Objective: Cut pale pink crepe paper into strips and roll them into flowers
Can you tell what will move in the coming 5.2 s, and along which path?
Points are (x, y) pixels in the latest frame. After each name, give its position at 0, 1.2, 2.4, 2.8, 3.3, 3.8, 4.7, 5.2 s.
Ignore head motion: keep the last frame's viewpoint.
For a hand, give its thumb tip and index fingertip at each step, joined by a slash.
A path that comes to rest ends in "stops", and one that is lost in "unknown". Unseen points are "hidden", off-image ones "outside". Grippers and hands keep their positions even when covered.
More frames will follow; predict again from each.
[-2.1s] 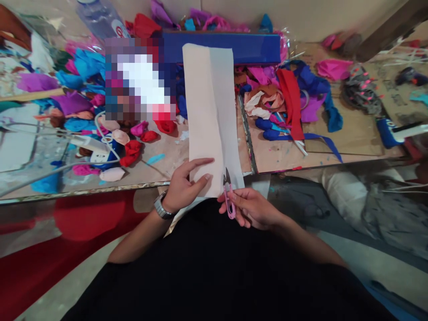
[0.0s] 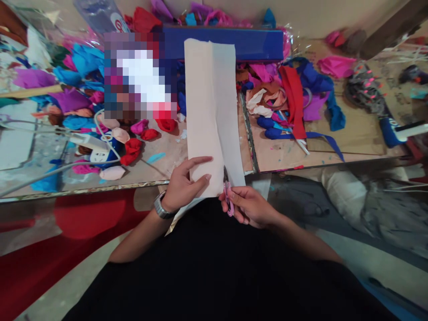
left hand: (210, 175)/(210, 159) (211, 176)/(211, 164) (211, 176)/(211, 162) (210, 175)/(210, 161) (211, 175)/(210, 160) (211, 175)/(210, 161) (211, 167)/(209, 156) (212, 166)/(209, 154)

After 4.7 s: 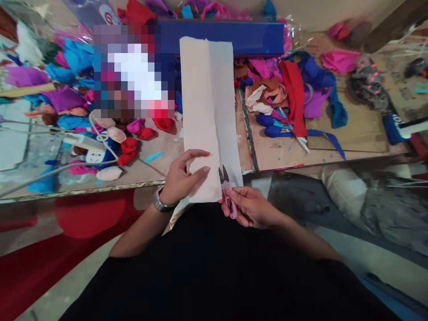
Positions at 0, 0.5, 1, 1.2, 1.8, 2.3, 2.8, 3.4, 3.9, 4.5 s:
pink thread snips: (227, 193) (232, 193) (231, 185) (232, 187) (229, 181) (228, 180) (227, 183) (230, 184) (239, 198) (231, 187)
left hand: (209, 167)/(207, 155) (210, 166)/(207, 154) (213, 167)/(210, 155) (212, 166)/(210, 154) (213, 168)/(211, 157) (212, 170)/(212, 158) (210, 165)/(209, 156) (210, 163)/(207, 154) (208, 163)/(204, 143) (207, 166)/(206, 142)
right hand: (227, 191)/(222, 205) (231, 191)/(224, 205) (232, 184)/(224, 196) (231, 185)/(223, 197) (227, 180)/(220, 191) (226, 180)/(221, 190) (225, 183)/(219, 193) (229, 183)/(220, 193) (237, 198)/(232, 209) (231, 184)/(223, 196)

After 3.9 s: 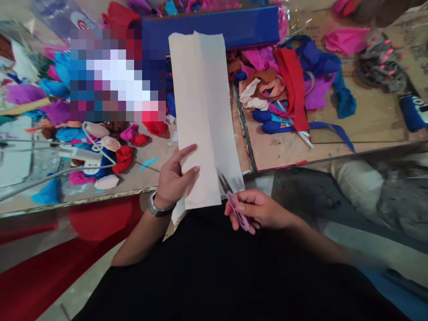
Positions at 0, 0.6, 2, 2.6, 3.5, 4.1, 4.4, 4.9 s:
pale pink crepe paper: (203, 119) (205, 121) (203, 123) (202, 127) (201, 128) stops
pink thread snips: (233, 203) (225, 191) (223, 186) (222, 184) (222, 183) (221, 180) (221, 179) (219, 176)
left hand: (200, 167)/(196, 146) (200, 170)/(198, 145) (204, 175)/(197, 150) (204, 178)/(198, 152) (203, 179)/(197, 152) (203, 181)/(197, 155) stops
right hand: (230, 204)/(227, 214) (225, 189)/(217, 201) (220, 185)/(217, 195) (220, 184)/(216, 194) (219, 183)/(217, 194) (218, 180)/(216, 192) (218, 179)/(217, 191) (216, 177)/(216, 189)

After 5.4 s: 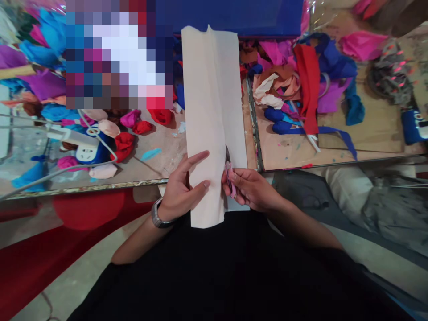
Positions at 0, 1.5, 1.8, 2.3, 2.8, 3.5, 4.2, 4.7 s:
pale pink crepe paper: (214, 125) (211, 128) (211, 129) (210, 130) (209, 132) (208, 135) stops
pink thread snips: (230, 171) (226, 164) (227, 163) (226, 160) (225, 159) (224, 154) stops
left hand: (212, 181)/(208, 152) (210, 183)/(207, 155) (210, 185)/(208, 156) (210, 187)/(207, 158) (209, 189)/(207, 159) (209, 193)/(207, 163) (208, 194)/(207, 165) (205, 174)/(199, 145)
right hand: (228, 172)/(224, 183) (225, 165)/(223, 178) (225, 163)/(223, 176) (224, 161)/(225, 179) (223, 160)/(225, 177) (222, 154)/(224, 172) (220, 153)/(223, 169) (222, 155)/(218, 166)

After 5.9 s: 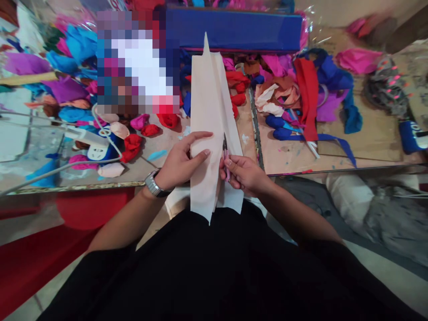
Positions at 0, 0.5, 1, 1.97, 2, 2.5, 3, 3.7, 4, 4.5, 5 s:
pale pink crepe paper: (213, 132) (212, 132) (210, 138) (209, 141) (210, 141) (209, 142) (210, 142) (210, 142) (209, 142) (210, 134) (210, 134)
pink thread snips: (226, 157) (226, 155) (223, 152) (224, 148) (224, 148) (223, 149) (225, 145) (224, 143) (225, 141) (225, 138) (225, 136)
right hand: (224, 159)/(221, 169) (225, 157)/(220, 168) (222, 153)/(218, 164) (222, 150)/(220, 161) (222, 149)/(220, 160) (221, 149)/(220, 160) (224, 145)/(221, 156) (222, 143)/(223, 156) (223, 141)/(223, 153) (223, 138)/(227, 153) (223, 136)/(225, 150)

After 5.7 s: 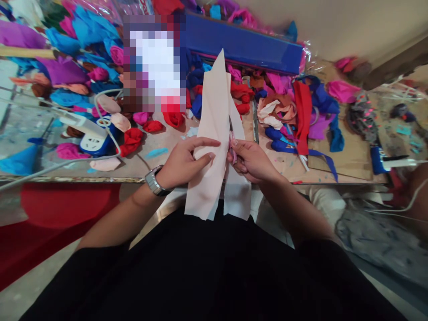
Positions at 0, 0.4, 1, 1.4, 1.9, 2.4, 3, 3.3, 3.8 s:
pale pink crepe paper: (217, 140) (218, 141) (218, 140) (218, 140) (218, 135) (221, 140) (216, 137) (215, 135) (210, 130)
left hand: (214, 155)/(220, 145) (215, 156)/(219, 146) (216, 157)/(221, 147) (216, 158)/(220, 148) (217, 150)/(219, 140) (219, 128)/(221, 114) (219, 112)/(219, 98) (217, 113)/(219, 94) (212, 108)/(215, 88)
right hand: (229, 138)/(231, 154) (230, 137)/(231, 153) (229, 132)/(230, 150) (230, 130)/(231, 148) (232, 129)/(233, 148) (234, 131)/(231, 150) (230, 132)/(230, 149) (232, 129)/(229, 143) (228, 132)/(222, 145)

